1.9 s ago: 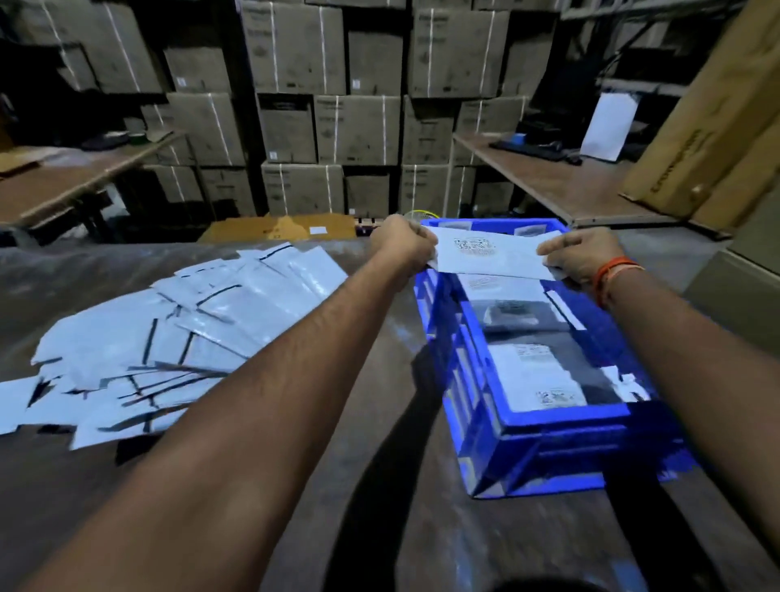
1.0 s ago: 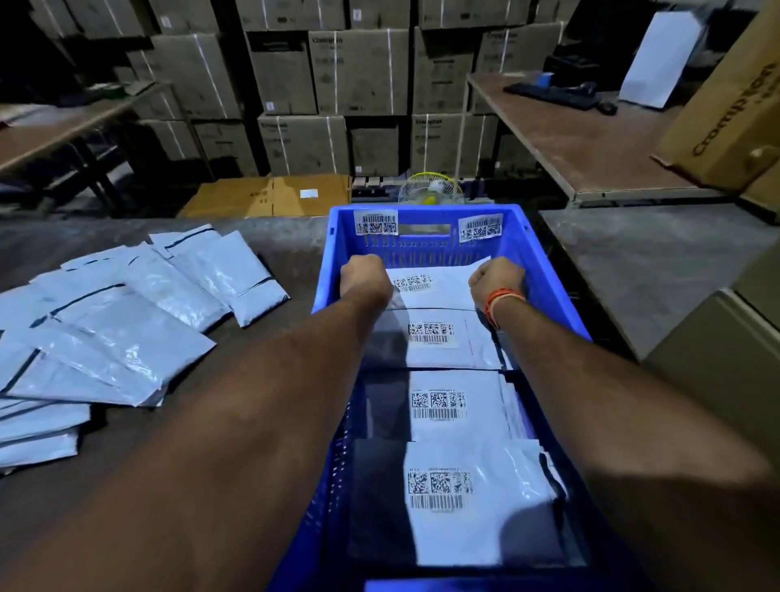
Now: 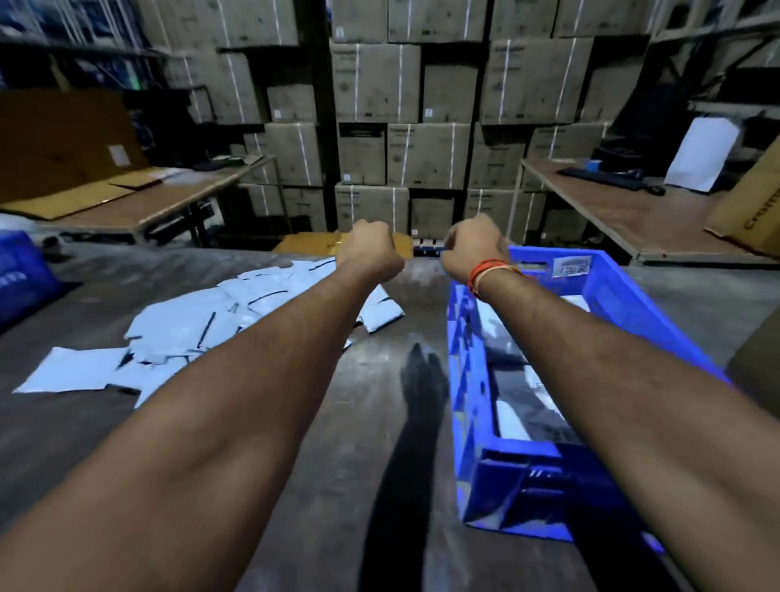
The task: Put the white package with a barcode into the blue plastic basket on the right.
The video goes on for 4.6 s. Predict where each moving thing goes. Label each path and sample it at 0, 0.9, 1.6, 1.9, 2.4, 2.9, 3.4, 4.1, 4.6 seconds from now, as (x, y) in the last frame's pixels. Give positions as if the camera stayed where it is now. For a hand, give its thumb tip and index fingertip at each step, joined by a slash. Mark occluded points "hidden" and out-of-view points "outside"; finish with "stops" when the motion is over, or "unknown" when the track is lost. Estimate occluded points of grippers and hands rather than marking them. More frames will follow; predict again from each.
white package with barcode: (380, 308) (380, 308) (367, 294) (362, 290) (354, 310) (340, 349) (337, 410) (328, 446) (325, 448)
left hand: (386, 258)/(390, 254) (315, 321)/(318, 317) (343, 327)/(342, 318) (332, 330)/(334, 321) (319, 335)/(321, 325) (316, 358)/(318, 344) (301, 391)/(307, 372) (298, 432)/(303, 413) (281, 434)/(288, 411)
right hand: (451, 252)/(452, 248) (345, 334)/(356, 338) (366, 327)/(378, 311) (353, 327)/(370, 309) (373, 343)/(374, 324) (367, 387)/(370, 361) (373, 407)/(365, 406) (337, 437)/(350, 415) (347, 442)/(368, 414)

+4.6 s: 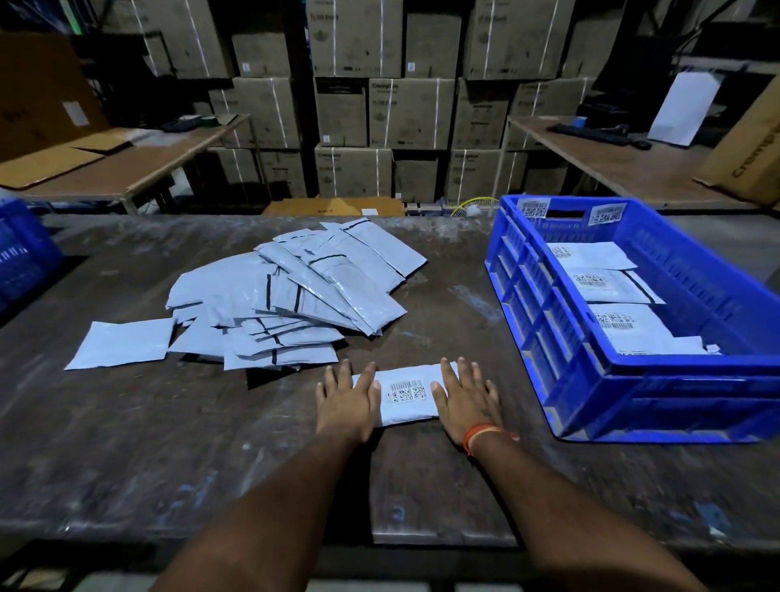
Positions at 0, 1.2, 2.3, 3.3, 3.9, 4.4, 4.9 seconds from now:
white package with barcode: (407, 393) (401, 407) (423, 389) (413, 381) (564, 242) (656, 289) (630, 311)
left hand: (373, 382)/(370, 362) (367, 384)/(333, 388) (416, 430)/(400, 372) (382, 379)/(356, 360) (497, 242)/(506, 232) (609, 297)/(592, 285) (592, 328)/(575, 317)
right hand: (437, 384)/(447, 359) (445, 392)/(458, 379) (458, 410)/(442, 414) (441, 380)/(449, 357) (608, 243)/(606, 226) (690, 292)/(690, 280) (661, 307)/(656, 296)

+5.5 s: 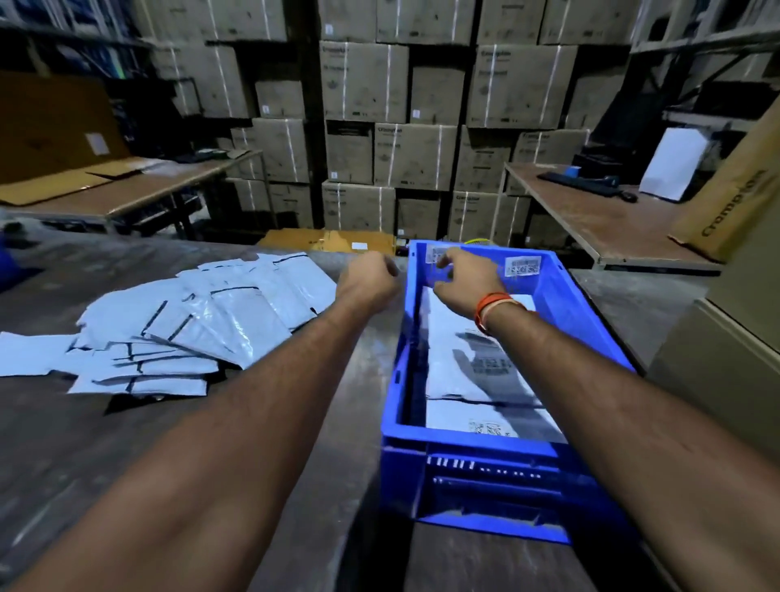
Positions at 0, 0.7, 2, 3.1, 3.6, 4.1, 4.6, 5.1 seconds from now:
white package with green sticker: (250, 320) (245, 320) (291, 390) (265, 466) (264, 467) (260, 472) (125, 445) outside
white package with barcode: hidden hidden (244, 404) (204, 404) stops
left hand: (391, 281)/(395, 277) (232, 334)/(236, 323) (246, 379)/(242, 362) (239, 465)/(248, 435) (234, 472)/(247, 435) (212, 474)/(208, 445) (71, 442)/(89, 424) outside
right hand: (441, 286)/(441, 269) (231, 363)/(262, 327) (317, 377)/(319, 385) (270, 466)/(285, 430) (291, 473)/(305, 436) (301, 477)/(325, 442) (179, 445)/(186, 426) outside

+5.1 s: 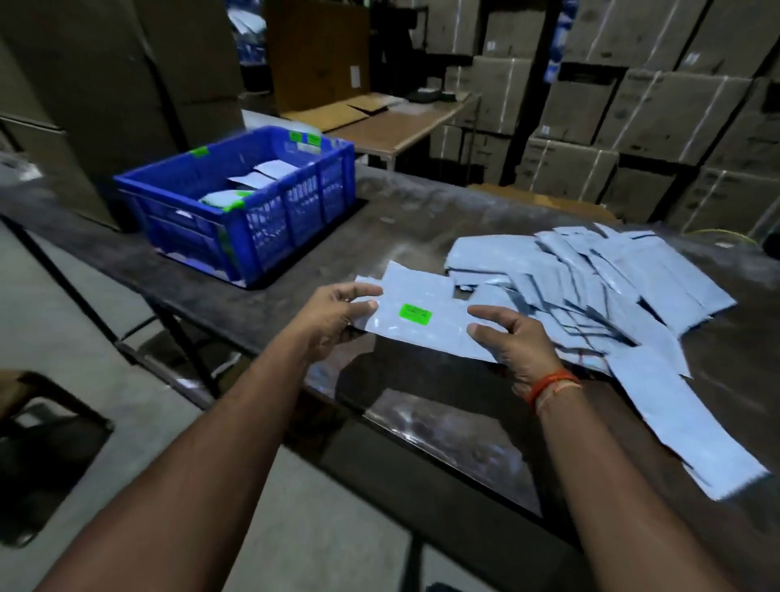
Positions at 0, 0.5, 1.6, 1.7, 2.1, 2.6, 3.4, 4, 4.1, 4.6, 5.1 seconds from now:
white package with green sticker: (420, 317) (279, 189) (211, 168) (203, 177) (195, 201) (185, 196) (179, 189) hidden hidden hidden hidden
white package with barcode: (682, 419) (682, 419) (682, 419) (682, 419) (682, 419) (682, 419) (682, 419) (682, 419) (682, 419) (677, 407) (739, 450)
left hand: (377, 307)/(383, 296) (249, 187)/(257, 179) (205, 177)/(209, 170) (195, 186)/(202, 179) (185, 211)/(189, 209) (188, 198)/(183, 193) (347, 265)/(352, 259) (568, 355)/(581, 348) (600, 366)/(618, 357) (632, 386)/(665, 382) (663, 394)/(658, 374)
right hand: (468, 331)/(469, 313) (321, 201)/(324, 192) (249, 182)/(253, 177) (244, 190)/(248, 188) (229, 218)/(224, 210) (223, 195)/(233, 195) (366, 299)/(370, 296) (574, 381)/(578, 374) (610, 395)/(621, 386) (694, 462)/(711, 422) outside

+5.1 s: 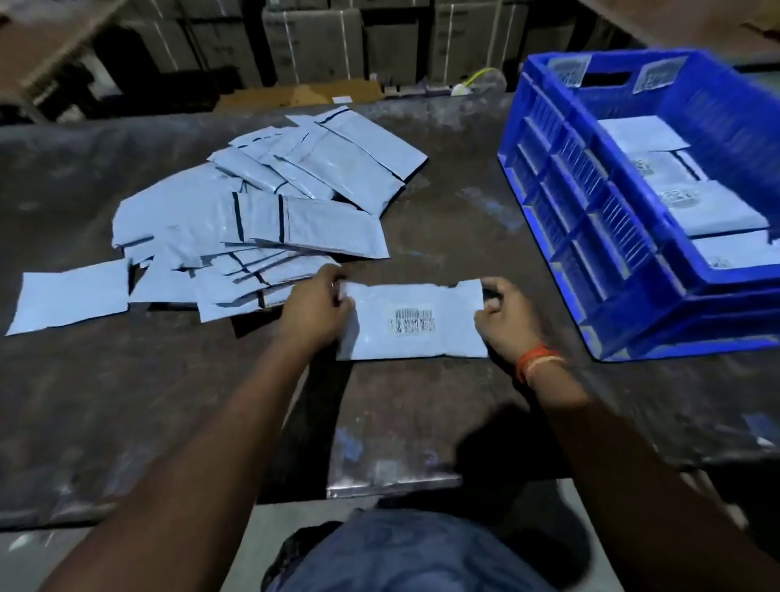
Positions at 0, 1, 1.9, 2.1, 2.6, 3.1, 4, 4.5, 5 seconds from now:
white package with barcode: (412, 321) (413, 323) (445, 304) (442, 307) (432, 307) (432, 305) (709, 119) (688, 133) (666, 158)
left hand: (348, 298)/(343, 278) (355, 319)/(340, 296) (417, 342)/(419, 291) (421, 301)/(411, 268) (404, 322)/(389, 297) (371, 325)/(390, 312) (645, 129)/(646, 105) (620, 148)/(618, 135) (614, 150)/(597, 143)
right hand: (482, 317)/(472, 289) (457, 325)/(470, 303) (503, 321)/(494, 318) (469, 304)/(469, 281) (461, 312)/(473, 278) (480, 312)/(470, 290) outside (751, 129)/(726, 125) (714, 148)/(700, 145)

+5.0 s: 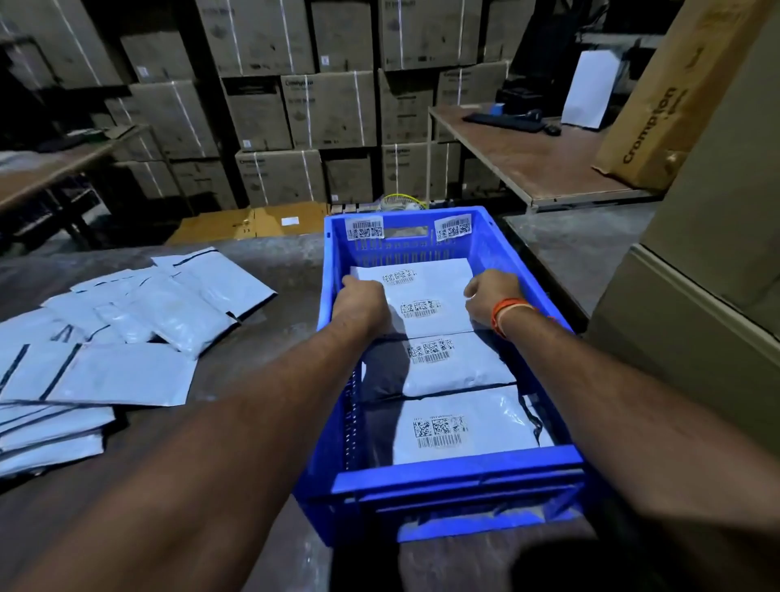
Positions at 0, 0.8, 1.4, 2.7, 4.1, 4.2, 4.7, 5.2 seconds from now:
white package with barcode: (107, 375) (107, 375) (125, 373) (164, 486) (219, 454) (213, 452) (197, 471) (175, 476)
plain white package: hidden hidden hidden (246, 460) (152, 529) (122, 517) (177, 438) (177, 438)
left hand: (371, 306)/(368, 296) (129, 325)/(149, 301) (65, 397)/(94, 382) (116, 497)/(130, 458) (194, 445)/(195, 429) (191, 445)/(206, 417) (170, 486)/(162, 445) (130, 492)/(116, 452)
right hand: (472, 300)/(469, 295) (212, 307)/(210, 302) (159, 407)/(163, 379) (165, 485)/(185, 443) (161, 525)/(195, 518) (123, 561)/(132, 564) (232, 481)/(250, 451) (204, 477)/(213, 429)

